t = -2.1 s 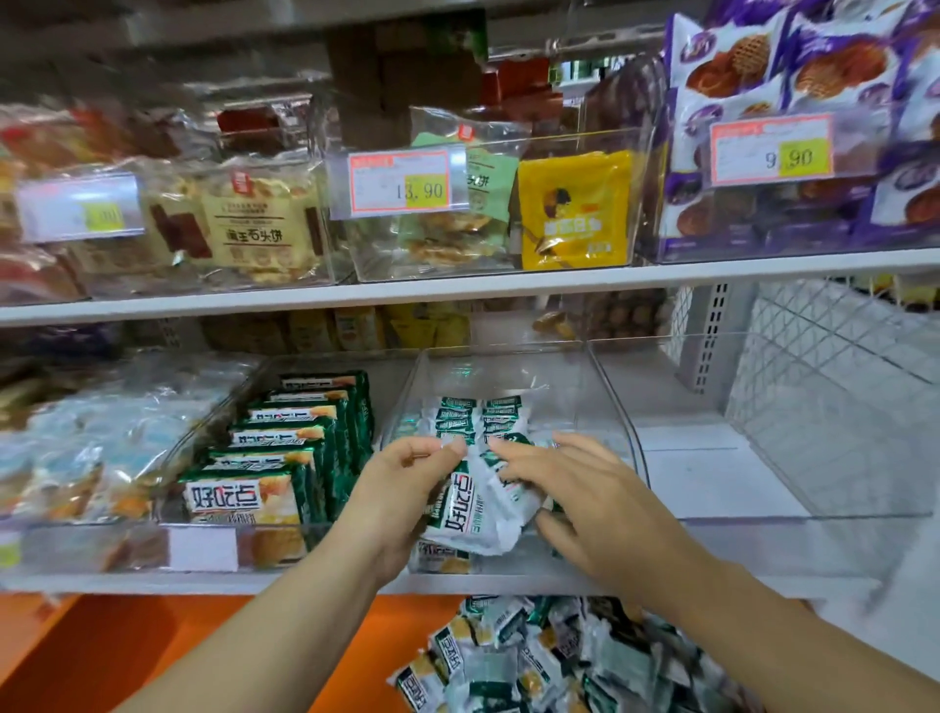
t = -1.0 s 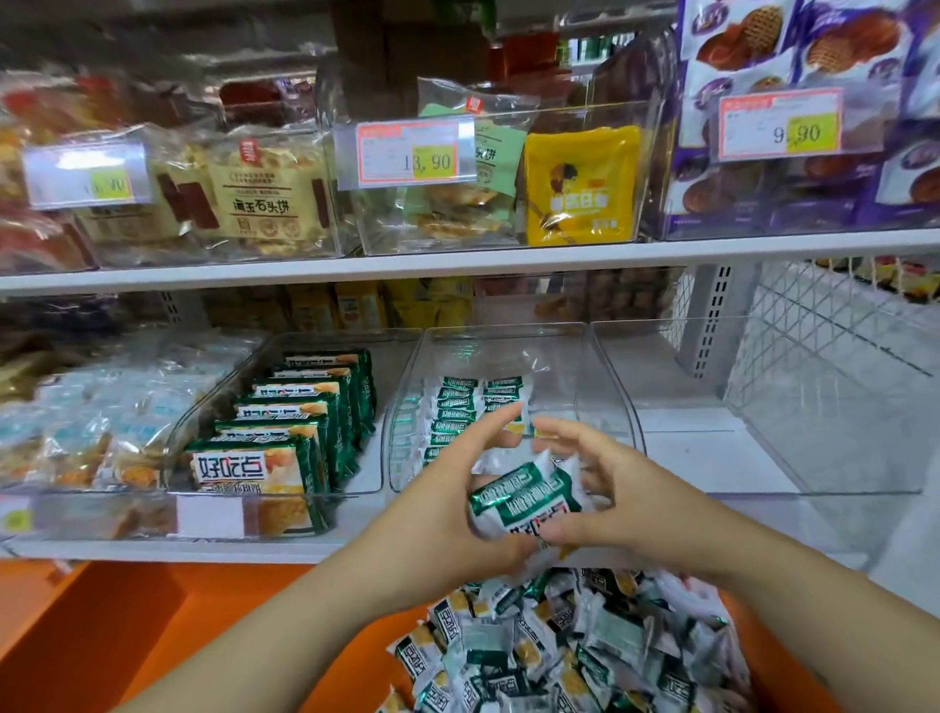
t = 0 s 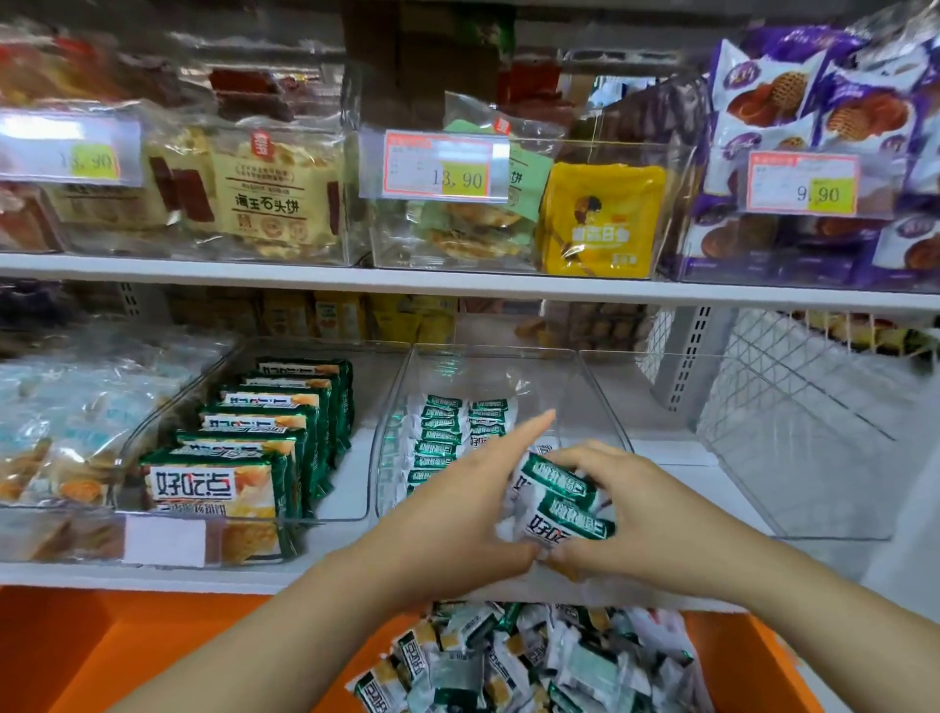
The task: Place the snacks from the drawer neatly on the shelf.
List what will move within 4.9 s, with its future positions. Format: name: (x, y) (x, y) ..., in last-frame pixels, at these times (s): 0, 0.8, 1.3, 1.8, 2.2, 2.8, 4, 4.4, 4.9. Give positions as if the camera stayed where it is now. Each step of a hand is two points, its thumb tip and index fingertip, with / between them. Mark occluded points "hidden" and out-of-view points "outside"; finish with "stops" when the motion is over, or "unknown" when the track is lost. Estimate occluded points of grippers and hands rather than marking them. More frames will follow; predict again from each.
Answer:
small stack of green-white snack packets: (558, 503) (481, 448) (465, 453) stops
green-white snack packet: hidden hidden hidden (543, 449) (538, 393) (473, 401) (493, 391) (486, 393) (509, 477)
green-white snack packet: hidden (566, 503) (566, 503) (566, 503) (566, 503) (566, 503) (521, 393) (499, 411) (516, 486)
left hand: (560, 542)/(567, 391) (406, 417)/(401, 380) (404, 414)/(401, 383) (409, 411)/(401, 382) (411, 360)/(408, 331) (461, 392)/(464, 360) (501, 360)/(503, 369) (492, 416)/(491, 364) (422, 394)/(423, 379)
right hand: (538, 548)/(518, 454) (513, 471)/(506, 423) (477, 470)/(485, 432) (542, 474)/(530, 440) (521, 412)/(508, 368) (538, 469)/(524, 454) (512, 401)/(528, 362) (488, 433)/(479, 366) (516, 500)/(512, 457)

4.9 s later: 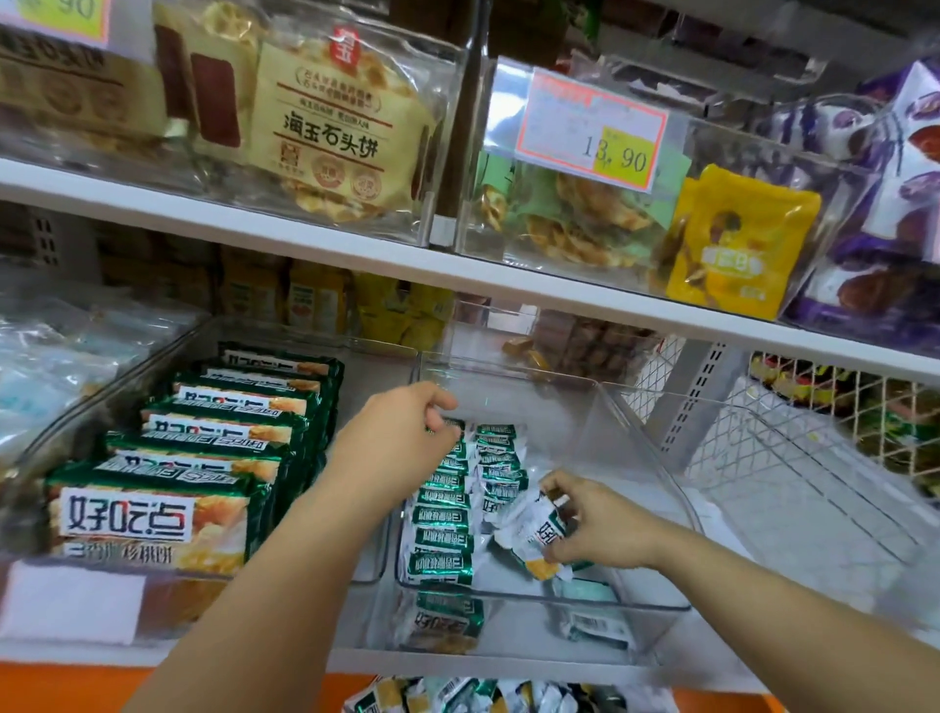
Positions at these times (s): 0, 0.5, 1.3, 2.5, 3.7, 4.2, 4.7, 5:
green-white snack packet: (539, 538) (513, 545) (517, 555) stops
green-white snack packet: hidden hidden (568, 531) (492, 402) (496, 409) (511, 430) (545, 462) (581, 443)
green-white snack packet: (593, 613) (593, 613) (593, 613) (593, 613) (563, 625) (593, 533) (614, 490) (622, 491)
left hand: (454, 421)/(458, 402) (457, 419)/(464, 403) (459, 417)/(461, 399) (497, 394)/(491, 373) (500, 403)/(499, 382) (512, 412)/(505, 379) (562, 434)/(565, 418) (628, 469)/(608, 421)
right hand: (542, 556)/(534, 501) (507, 546)/(512, 490) (583, 524)/(556, 498) (591, 671)/(550, 600) (556, 629)/(542, 598) (593, 518)/(580, 529) (619, 439)/(603, 469) (636, 443)/(601, 475)

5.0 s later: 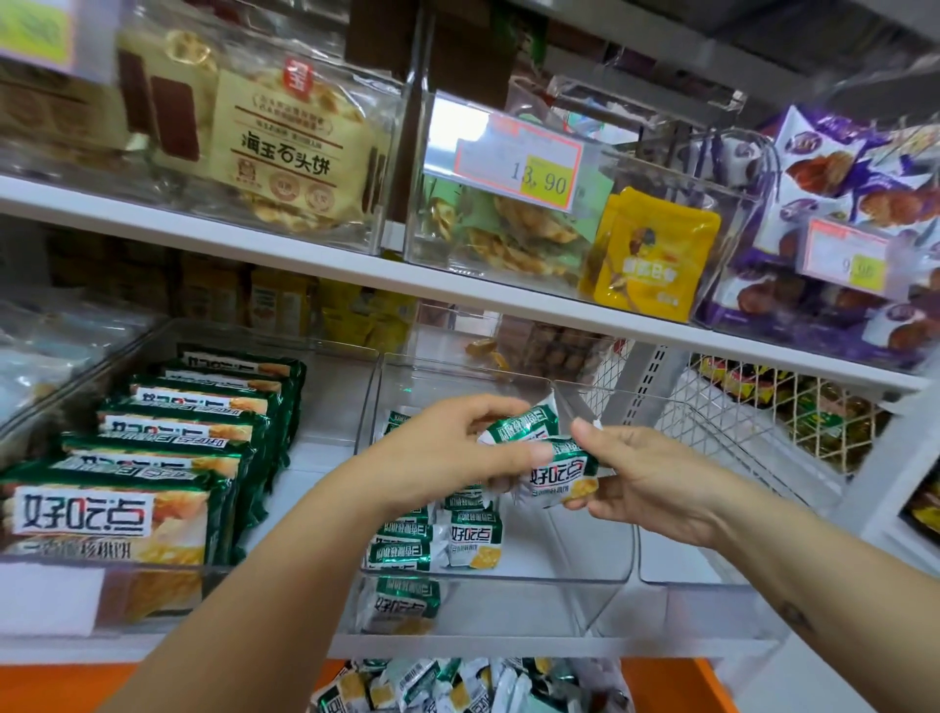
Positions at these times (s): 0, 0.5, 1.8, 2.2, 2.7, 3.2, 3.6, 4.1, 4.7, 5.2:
green-white snack packet: (520, 431) (526, 434) (467, 544) (468, 547) (465, 547) (478, 549) stops
green-white snack packet: (558, 473) (540, 466) (469, 588) (470, 589) (468, 584) (474, 594) stops
left hand: (557, 451)/(546, 411) (536, 468)/(533, 362) (410, 430)/(410, 386) (409, 430)/(409, 387) (410, 430)/(409, 387) (425, 443)/(443, 421) outside/(494, 712) outside outside outside/(503, 679)
right hand: (567, 429)/(541, 460) (527, 497)/(517, 395) (480, 576)/(471, 532) (468, 590)/(448, 546) (473, 580)/(467, 553) (500, 546)/(513, 551) outside outside outside (634, 700)/(653, 703)

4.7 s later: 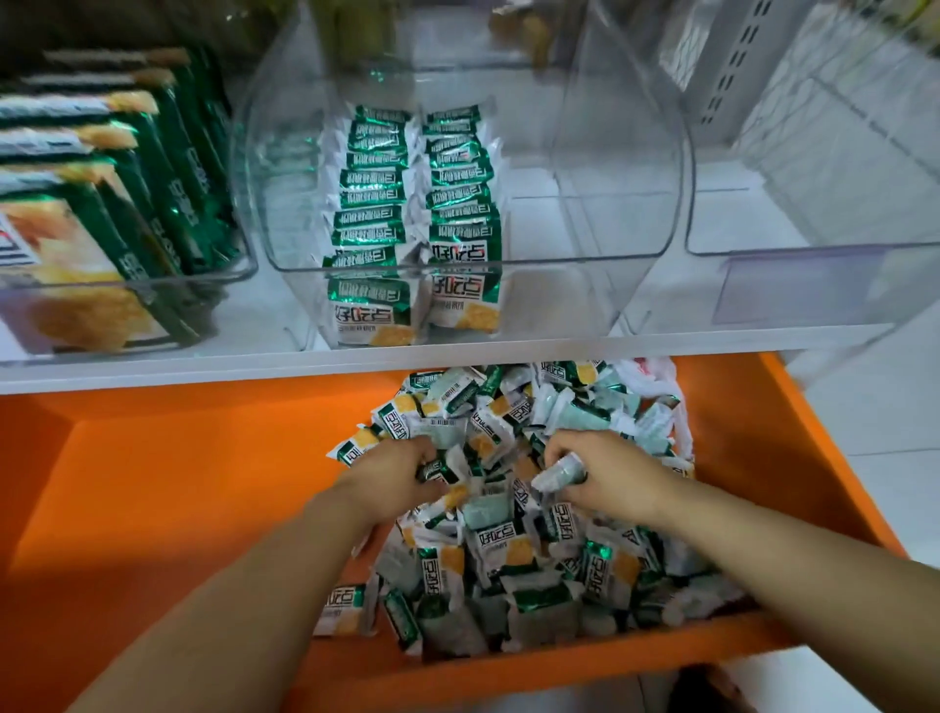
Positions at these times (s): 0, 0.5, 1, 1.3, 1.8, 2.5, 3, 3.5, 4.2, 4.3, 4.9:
green-white snack packet: (445, 473) (500, 413) (522, 147) (502, 238) (488, 294) (487, 294) (490, 298) (462, 306) stops
green-white snack packet: (560, 473) (669, 400) (917, 103) outside (871, 134) (867, 136) (837, 155) (825, 163) (678, 26) (593, 32) (535, 112)
left hand: (447, 483)/(430, 454) (510, 416)/(491, 376) (507, 156)/(500, 84) (490, 241)/(490, 229) (498, 250)/(489, 275) (483, 263)/(478, 283) (503, 252)/(506, 248) (487, 266)/(512, 269) (625, 108)/(644, 36) (570, 82)/(565, 25) (521, 121)/(516, 93)
right hand: (552, 492)/(545, 472) (633, 379)/(665, 382) (823, 133)/outside (839, 113)/outside (769, 160)/(850, 22) (771, 161)/(851, 24) (757, 173)/(813, 48) (760, 174)/(796, 59) (686, 47)/outside (685, 28)/outside (638, 74)/(638, 69)

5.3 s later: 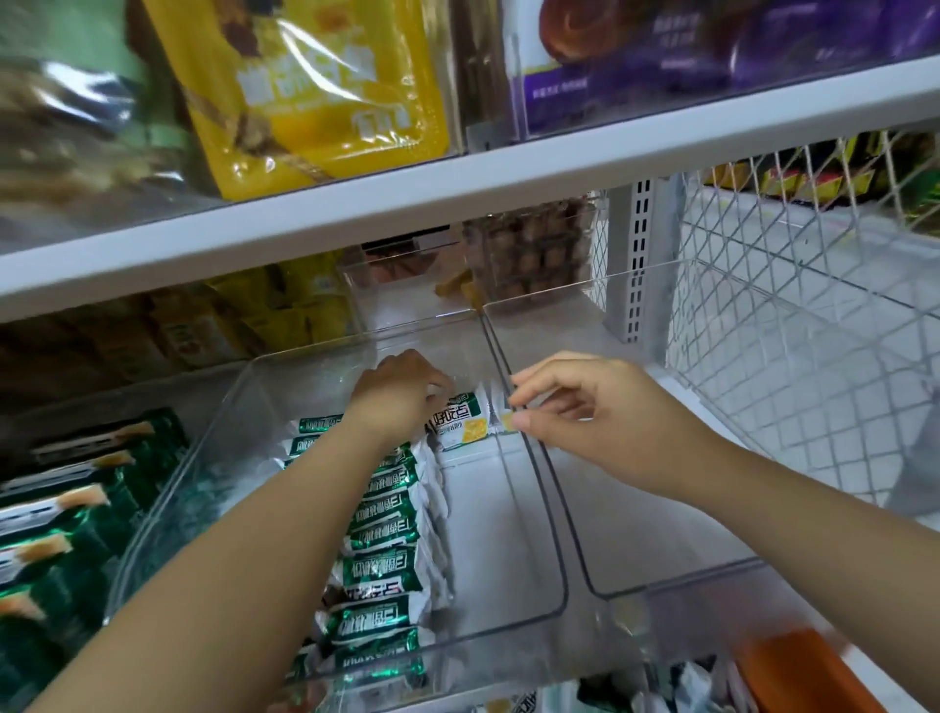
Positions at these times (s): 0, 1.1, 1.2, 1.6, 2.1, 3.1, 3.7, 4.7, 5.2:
left hand: (440, 391)/(452, 393) outside outside outside outside outside outside outside outside/(259, 656)
right hand: (507, 416)/(506, 409) outside/(538, 697) outside outside outside outside outside outside outside/(391, 669)

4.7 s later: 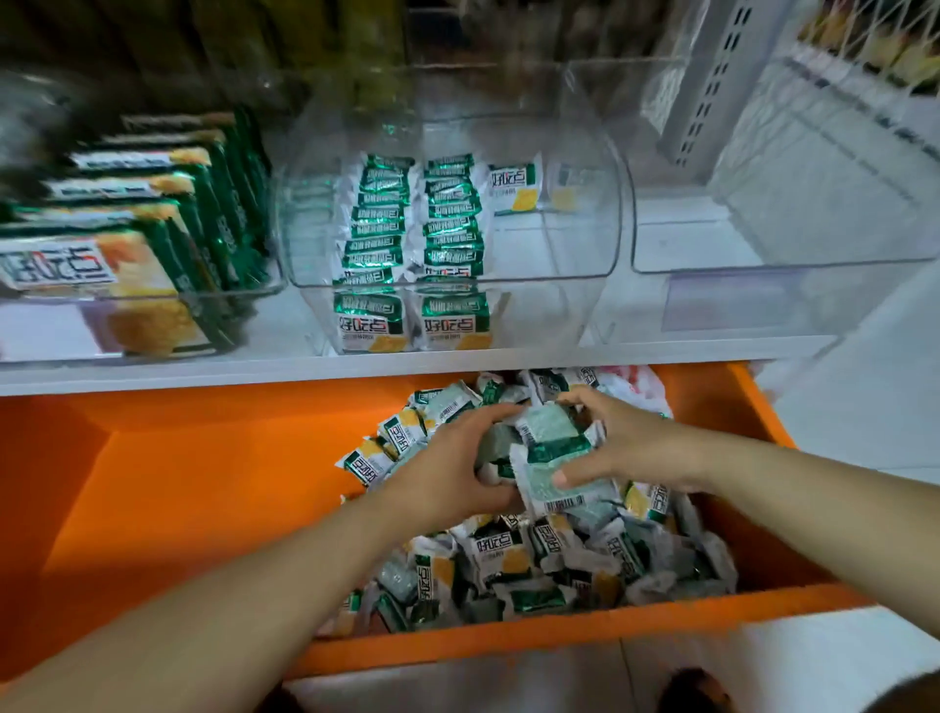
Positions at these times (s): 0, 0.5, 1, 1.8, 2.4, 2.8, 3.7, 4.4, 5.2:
handful of green-white snack packets: (543, 456) (517, 258) (416, 150) (395, 168) hidden hidden hidden hidden hidden
green-white snack packet: hidden hidden hidden (313, 104) (424, 105) (493, 155) (528, 159) (535, 75) (524, 187)
green-white snack packet: (562, 473) (547, 296) (437, 170) (438, 202) (588, 106) (629, 124) (564, 162) (543, 90) (528, 194)
left hand: (520, 486)/(526, 404) (463, 307)/(487, 119) (367, 151)/(370, 95) (340, 93)/(319, 81) (419, 106)/(433, 52) (485, 143)/(504, 114) (523, 127)/(514, 123) (550, 92)/(520, 76) (509, 197)/(523, 150)
right hand: (550, 477)/(544, 399) (530, 311)/(554, 170) (413, 166)/(447, 118) (413, 180)/(463, 176) (576, 149)/(575, 82) (630, 137)/(636, 107) (590, 158)/(596, 109) (605, 157)/(615, 127) (608, 160)/(610, 133)

